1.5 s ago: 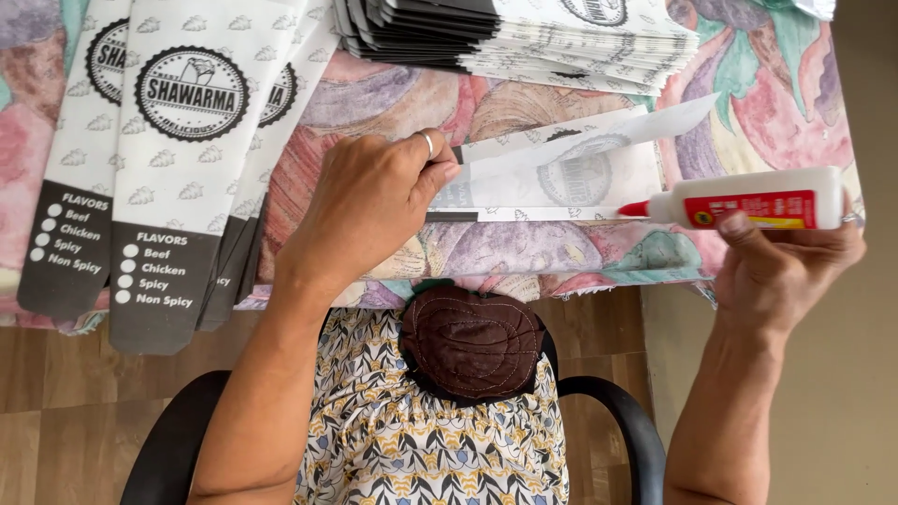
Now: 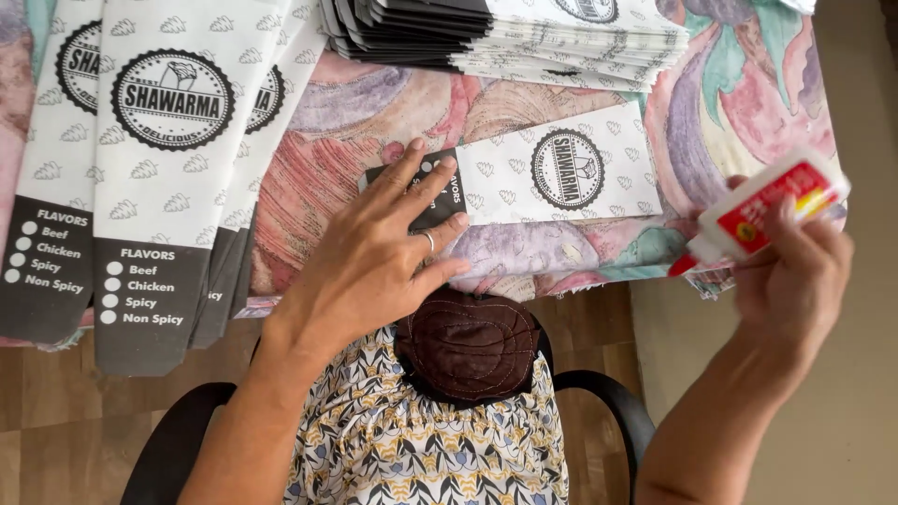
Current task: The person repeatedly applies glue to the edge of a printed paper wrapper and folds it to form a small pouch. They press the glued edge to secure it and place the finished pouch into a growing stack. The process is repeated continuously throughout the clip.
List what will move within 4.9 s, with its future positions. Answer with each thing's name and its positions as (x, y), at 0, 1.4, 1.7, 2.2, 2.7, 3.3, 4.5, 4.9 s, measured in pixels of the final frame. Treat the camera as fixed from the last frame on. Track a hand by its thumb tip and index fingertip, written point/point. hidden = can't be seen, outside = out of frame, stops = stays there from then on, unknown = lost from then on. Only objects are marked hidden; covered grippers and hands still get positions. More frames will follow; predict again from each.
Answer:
white glue bottle with red label: (765, 210) (746, 171) (816, 188) (742, 204) (703, 209) (468, 198) hidden (747, 171)
printed shawarma paper wrapper: (519, 175) (539, 10) (539, 10) (539, 10) (539, 10) (539, 10) hidden hidden
printed shawarma paper wrapper: (166, 168) (513, 176) (519, 172) (531, 169) (532, 168) (526, 151) (447, 151) (536, 33)
left hand: (465, 267)/(459, 230) (449, 231)/(460, 193) (454, 205)/(440, 216) (455, 171)/(446, 168) (455, 163)/(447, 162) (440, 149)/(426, 167) (350, 232)/(316, 183) (165, 185)/(108, 167)
right hand: (775, 197)/(747, 208) (727, 183)/(786, 157) (825, 194)/(860, 158) (726, 221)/(800, 211) (689, 225)/(724, 217) (458, 217)/(484, 200) (694, 68)/(698, 38) (610, 60)/(590, 63)

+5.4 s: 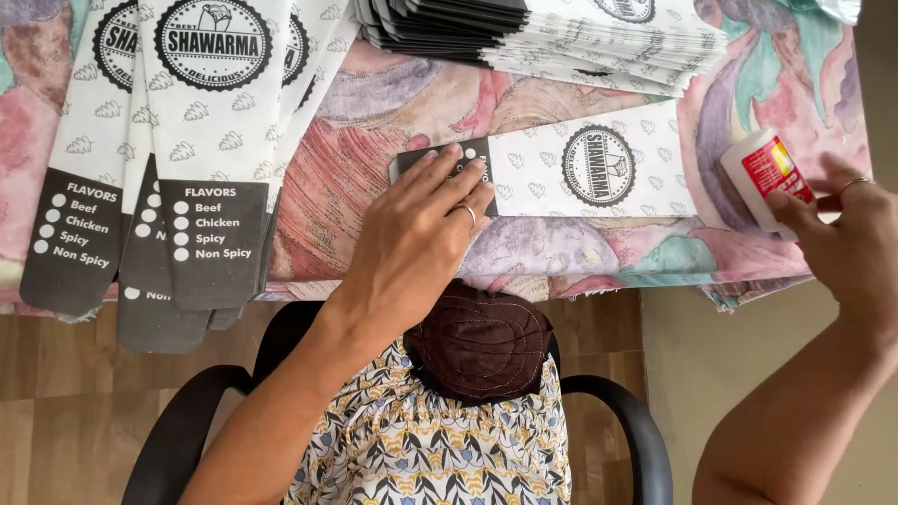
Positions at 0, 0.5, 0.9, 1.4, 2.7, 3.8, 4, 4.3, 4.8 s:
white glue bottle with red label: (770, 184) (796, 212) (795, 208) (689, 199) (785, 206) (767, 179) (779, 193) (852, 218) (762, 210)
printed shawarma paper wrapper: (544, 171) (555, 167) (556, 167) (559, 161) (543, 170) (574, 8) stops
printed shawarma paper wrapper: (213, 119) (213, 119) (213, 119) (213, 119) (213, 119) (536, 173) (544, 176) (544, 169) (559, 164)
left hand: (476, 223)/(486, 190) (476, 170)/(472, 170) (477, 171)/(469, 169) (480, 159)/(473, 157) (498, 285)/(483, 214) (475, 229)/(479, 196) (476, 224)/(488, 192) (486, 205)/(486, 191) (487, 174)/(479, 168)
right hand: (774, 195)/(828, 159) (764, 224)/(819, 201) (769, 214)/(818, 200) (672, 218)/(747, 208) (780, 187)/(785, 216) (736, 168)/(756, 143) (758, 211)/(817, 165) (873, 215)/(885, 189) (729, 222)/(768, 209)

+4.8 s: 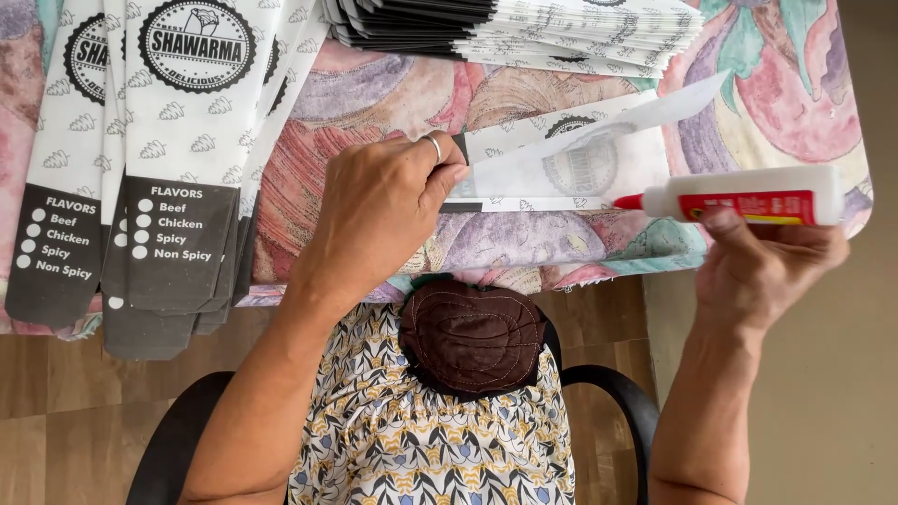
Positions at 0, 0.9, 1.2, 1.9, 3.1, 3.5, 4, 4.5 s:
white glue bottle with red label: (739, 198) (539, 196) (516, 191) (763, 229) (745, 169) (765, 171) (751, 177) (804, 185)
printed shawarma paper wrapper: (537, 160) (538, 143) (532, 141) (526, 166) outside outside hidden hidden
printed shawarma paper wrapper: (189, 119) (189, 119) (189, 119) (189, 119) (530, 151) (536, 150) (541, 145) (544, 143)
left hand: (461, 175)/(453, 169) (464, 167)/(455, 156) (446, 180)/(448, 169) (452, 245)/(463, 207) (284, 181)/(305, 168) (452, 201)/(469, 173) (464, 137)/(454, 133) (460, 134)/(446, 134)
right hand: (711, 211)/(751, 196) (523, 214)/(555, 187) (517, 202)/(533, 181) (785, 215)/(765, 208) (580, 200)/(571, 185) (757, 184)/(784, 156) (717, 193)/(757, 185) (782, 191)/(834, 172)

